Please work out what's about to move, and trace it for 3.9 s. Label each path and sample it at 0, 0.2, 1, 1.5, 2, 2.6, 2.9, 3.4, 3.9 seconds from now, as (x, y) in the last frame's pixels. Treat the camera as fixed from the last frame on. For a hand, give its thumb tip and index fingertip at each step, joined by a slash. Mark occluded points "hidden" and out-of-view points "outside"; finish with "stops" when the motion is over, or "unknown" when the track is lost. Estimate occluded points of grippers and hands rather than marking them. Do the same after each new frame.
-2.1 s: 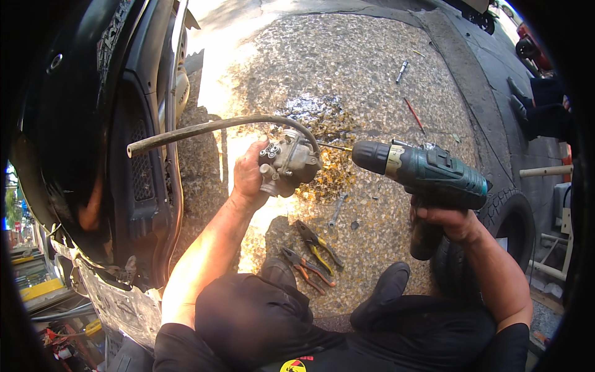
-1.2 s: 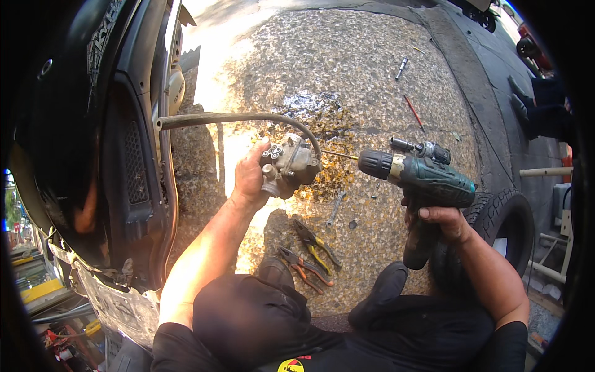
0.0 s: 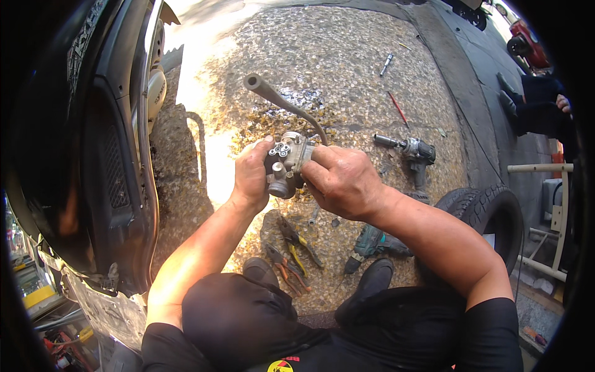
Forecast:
metal carburetor body: (285, 163) (284, 165) (283, 169) (292, 161) (291, 156) (294, 157) (295, 159) stops
float bowl with drain hose: (309, 160) (316, 166) (354, 200) hidden hidden (360, 211) stops
white plastic carburetor float: hidden (303, 163) (299, 169) (313, 162) (319, 158) (324, 164) (325, 168) stops
left hand: (267, 140)/(276, 147) (264, 142)/(275, 147) (266, 145)/(286, 149) (275, 142)/(281, 145) (279, 135)/(279, 137) (284, 139)/(274, 129) (290, 143)/(275, 128) (293, 147)/(274, 128) (298, 151)/(277, 125)
right hand: (312, 181)/(313, 175) (321, 183)/(325, 180) (367, 199)/(368, 194) (318, 174)/(320, 172) (312, 173)/(315, 176) (325, 148)/(327, 151) (324, 156)/(326, 159) (327, 158)/(329, 161) (326, 162)/(326, 163)

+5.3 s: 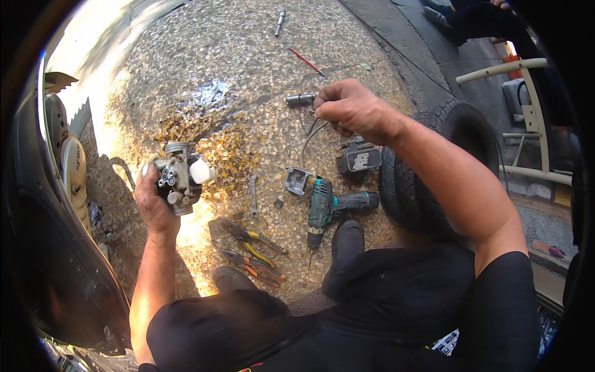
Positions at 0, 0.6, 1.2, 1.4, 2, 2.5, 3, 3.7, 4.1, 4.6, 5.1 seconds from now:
metal carburetor body: (177, 179) (173, 183) (171, 183) (179, 183) (170, 192) (180, 188) (182, 189) stops
white plastic carburetor float: (201, 172) (197, 180) (192, 178) (200, 177) (178, 187) (188, 183) (188, 184) (194, 183) stops
thin black rubber gasket: (313, 121) (435, 161) (448, 169) hidden hidden hidden hidden hidden hidden hidden hidden
left hand: (147, 167)/(161, 161) (151, 171)/(166, 165) (148, 171)/(172, 161) (151, 171)/(167, 167) (141, 176)/(167, 162) (151, 170)/(181, 162) (155, 170)/(182, 160) (158, 170)/(175, 162) (159, 171)/(183, 160) stops
right hand: (319, 119)/(321, 126) (451, 161)/(454, 165) (454, 163)/(455, 163) (437, 129)/(437, 129) (214, 159)/(214, 153) (205, 167)/(207, 164) (305, 172)/(304, 169) (307, 173)/(306, 169) (253, 161)/(252, 147) (212, 168)/(208, 156) (210, 178)/(203, 151)

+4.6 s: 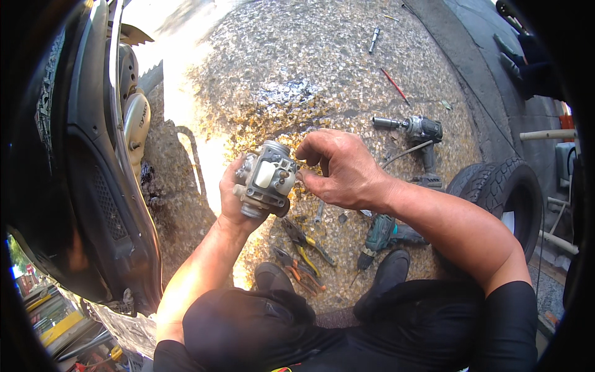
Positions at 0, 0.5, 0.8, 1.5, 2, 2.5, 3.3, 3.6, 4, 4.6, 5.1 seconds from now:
white plastic carburetor float: (274, 177) (272, 173) (272, 171) (275, 170) (282, 174) (348, 173) (357, 199) (357, 199) (365, 201) (363, 202) (358, 188)
left hand: (236, 155)/(272, 153) (237, 157)/(272, 154) (235, 156)/(269, 152) (238, 155)/(270, 153) (241, 158)/(275, 156) (231, 158)/(258, 156) (240, 160)/(264, 158) stops
right hand: (305, 171)/(304, 157) (302, 180)/(300, 151) (297, 189)/(297, 152) (295, 189)/(296, 155) (303, 191)/(301, 157) (367, 186)/(360, 158) (376, 207)/(370, 193) (375, 207)/(370, 193) (381, 211)/(374, 193) (381, 213)/(372, 193) (375, 198)/(366, 177)

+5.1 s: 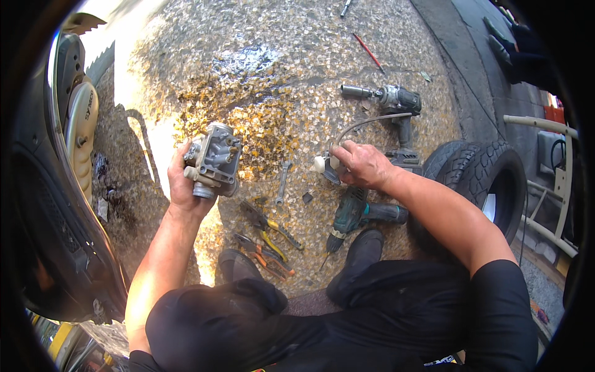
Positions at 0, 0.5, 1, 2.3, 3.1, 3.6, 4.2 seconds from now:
metal carburetor body: (213, 162) (209, 167) (209, 165) (175, 178) (175, 171) (160, 205) (193, 181)
float bowl with drain hose: (333, 170) (338, 127) (343, 128) stops
white plastic carburetor float: (324, 164) (339, 116) (335, 134) hidden hidden (336, 133) (336, 133)
left hand: (187, 142)/(212, 137) (183, 147)/(209, 141) (180, 144)/(206, 138) (143, 158)/(175, 146) (185, 186)/(150, 137) (141, 238)/(128, 149) (200, 214)/(167, 136)
right hand: (344, 174)/(333, 152) (351, 128)/(350, 105) (356, 134)/(355, 113) (254, 173)/(256, 163) (259, 168)/(257, 150) (219, 214)/(205, 172) (243, 188)/(227, 152)

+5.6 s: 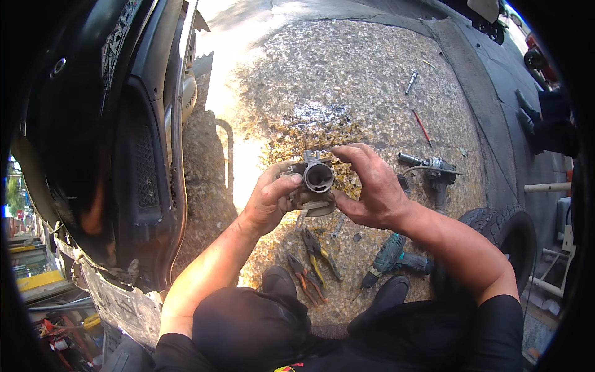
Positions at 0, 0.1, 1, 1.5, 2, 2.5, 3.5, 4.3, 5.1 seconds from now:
metal carburetor body: (312, 186) (310, 183) (262, 151) (248, 142) (228, 129) (226, 129) (228, 130) (222, 139) (225, 134)
teal cordless drill: (392, 255) (392, 255) (390, 255) (391, 241) (340, 202) (331, 208) (314, 221) (336, 211) (336, 200)
left hand: (299, 176)/(314, 169) (292, 174)/(311, 160) (235, 137)/(260, 130) (223, 132)/(240, 124) (197, 120)/(216, 112) (196, 121)/(215, 115) (197, 126)/(218, 114) (193, 135)/(216, 126) (195, 133)/(224, 121)
right hand: (336, 195)/(334, 153) (328, 198)/(338, 164) (402, 265)/(408, 253) (406, 265)/(395, 245) (329, 235)/(328, 211) unknown

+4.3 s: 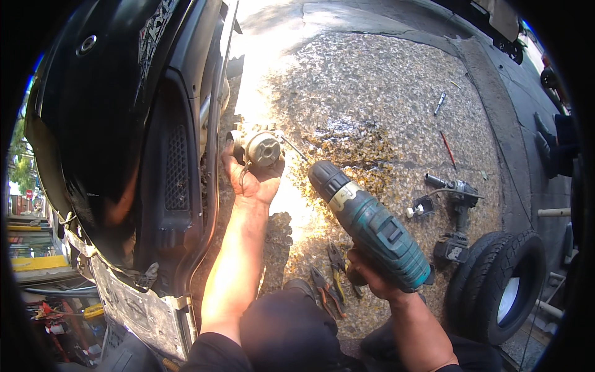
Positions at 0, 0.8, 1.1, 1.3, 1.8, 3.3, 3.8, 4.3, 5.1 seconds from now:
metal carburetor body: (258, 147) (262, 142) (265, 143) (267, 143) (267, 144) (275, 150) (278, 151) (276, 151) (286, 153)
teal cordless drill: (378, 232) (379, 221) (373, 226) (365, 231) (378, 218) (380, 225) (382, 227) (381, 235) (372, 231)
left hand: (229, 140)/(252, 132) (231, 137)/(262, 129) (234, 136)/(258, 128) (236, 136)/(261, 126) (239, 136)/(261, 129) (251, 137)/(267, 129) (254, 137)/(271, 132) (253, 138)/(269, 132) (260, 137)/(279, 132)
right hand: (344, 261)/(346, 244) (349, 251)/(354, 237) (357, 242)/(360, 233) (360, 240)/(364, 222) (349, 248)/(354, 231) (363, 239)/(364, 230) (363, 246)/(365, 227) (370, 257)/(368, 240) (358, 253)/(356, 239)

